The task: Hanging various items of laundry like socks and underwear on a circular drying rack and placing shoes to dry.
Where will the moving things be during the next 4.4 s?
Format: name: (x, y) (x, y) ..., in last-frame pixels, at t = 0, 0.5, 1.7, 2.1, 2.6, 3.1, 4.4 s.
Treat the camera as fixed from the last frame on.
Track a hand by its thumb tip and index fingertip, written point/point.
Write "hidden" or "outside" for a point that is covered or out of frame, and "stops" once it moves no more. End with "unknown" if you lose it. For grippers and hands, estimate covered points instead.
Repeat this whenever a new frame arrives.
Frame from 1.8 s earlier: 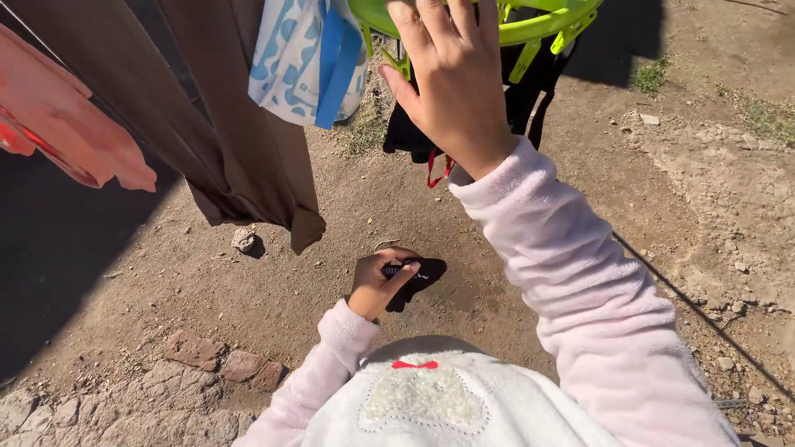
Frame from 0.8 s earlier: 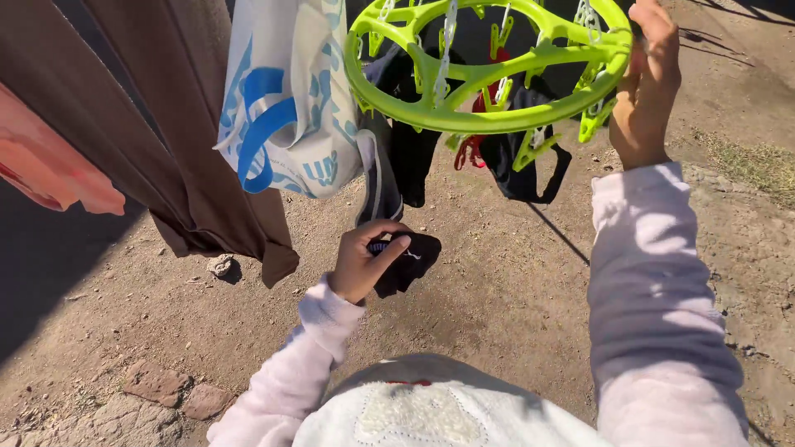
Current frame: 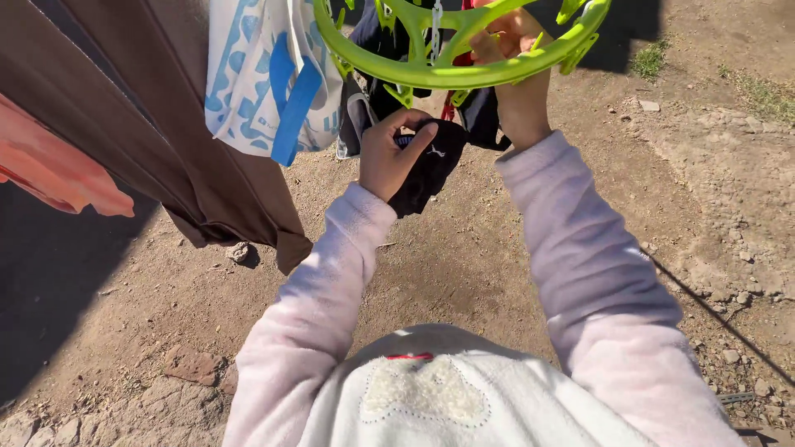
green circular peg drying rack: (457, 20) (463, 15) (449, 54) (449, 54) (449, 54) (449, 54) (445, 23)
black Puma sock: (431, 161) (439, 148) (426, 209) (427, 251) (435, 248) (442, 242) (393, 174)
left hand: (433, 128)/(429, 122) (447, 98)/(438, 76) (432, 176)/(428, 141) (353, 256)/(386, 229) (438, 237)/(438, 226) (441, 233)/(425, 230) (398, 140)/(399, 132)
right hand: (473, 30)/(480, 2) (501, 40)/(514, 36) (426, 243)/(422, 218) (472, 224)/(478, 198) (445, 236)/(455, 221) (454, 237)/(460, 221) (392, 77)/(421, 38)

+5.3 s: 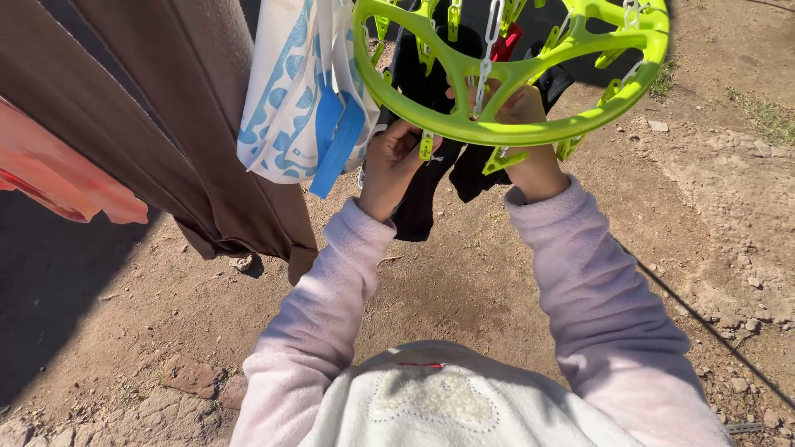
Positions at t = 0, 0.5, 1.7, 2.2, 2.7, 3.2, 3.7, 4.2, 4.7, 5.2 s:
left hand: (437, 143)/(435, 135) (460, 118)/(459, 108) outside outside outside unknown
right hand: (480, 104)/(463, 83) (487, 108)/(471, 73) outside outside unknown

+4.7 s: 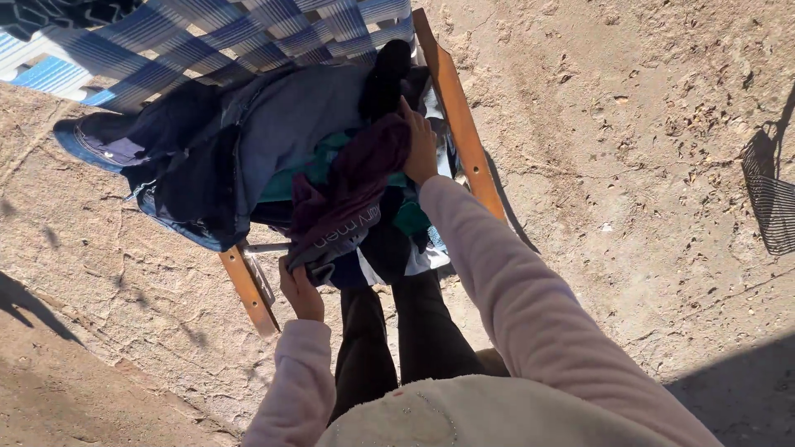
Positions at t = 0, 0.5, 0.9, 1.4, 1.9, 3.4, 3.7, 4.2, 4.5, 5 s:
purple underwear with grey waistband: (350, 189) (363, 235) (327, 267) (257, 380) outside hidden hidden hidden hidden hidden
blue and black cartoon duck sock: (388, 81) (409, 153) (440, 204) (320, 349) outside outside outside outside outside outside
blue and black cartoon duck sock: hidden hidden (416, 210) (248, 329) outside outside outside outside outside hidden
left hand: (298, 263)/(304, 257) (324, 282)/(318, 273) (319, 288)/(313, 270) (254, 348)/(276, 324) outside outside outside outside outside outside
right hand: (386, 150)/(403, 99) (418, 198)/(416, 173) (462, 216)/(463, 182) (363, 367)/(342, 329) outside outside outside outside outside outside

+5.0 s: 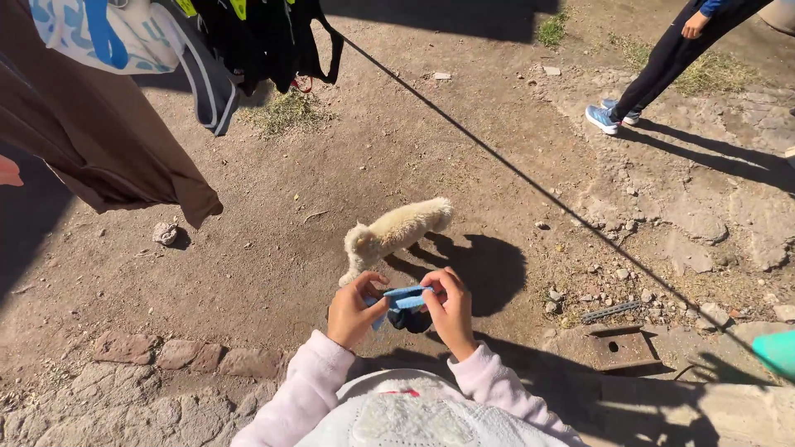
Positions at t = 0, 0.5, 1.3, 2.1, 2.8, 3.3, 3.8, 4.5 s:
green circular peg drying rack: (236, 6) (236, 6) outside outside outside stops
blue and black cartoon duck sock: (407, 305) (400, 236) (347, 88) (330, 41) stops
blue and black cartoon duck sock: hidden hidden hidden hidden (353, 114) (374, 135) (380, 128) (391, 113)
left hand: (388, 302)/(385, 285) (391, 226)/(385, 221) (343, 59)/(334, 63) outside/(315, 5) (334, 86)/(337, 85) (371, 113)/(364, 89) (379, 109)/(367, 80) (364, 187)/(372, 189)
right hand: (423, 290)/(422, 286) (416, 229)/(410, 221) outside outside (351, 111)/(350, 84) (383, 120)/(386, 110) (387, 105)/(386, 89) (397, 66)/(404, 55)

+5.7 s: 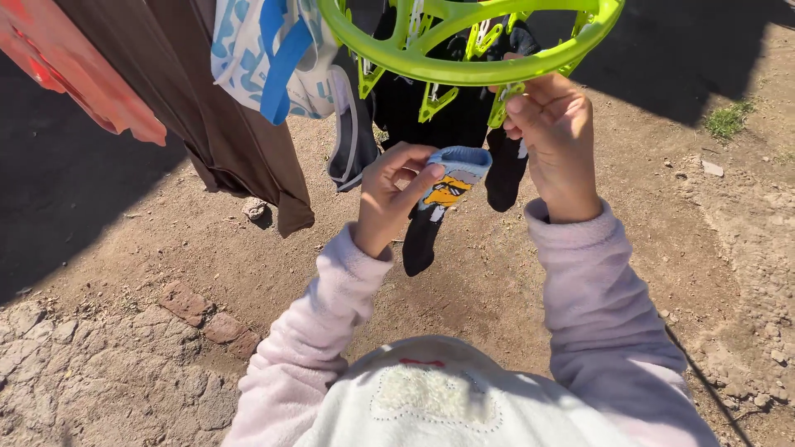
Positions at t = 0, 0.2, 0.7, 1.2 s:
green circular peg drying rack: (470, 20) (474, 12) (498, 16) hidden
blue and black cartoon duck sock: (440, 202) (451, 194) (479, 169) hidden
left hand: (438, 170)/(435, 156) (453, 162)/(452, 150) (457, 180)/(450, 152) outside
right hand: (512, 100)/(510, 68) (507, 109)/(511, 82) (514, 141)/(539, 86) (373, 368)/(365, 364)

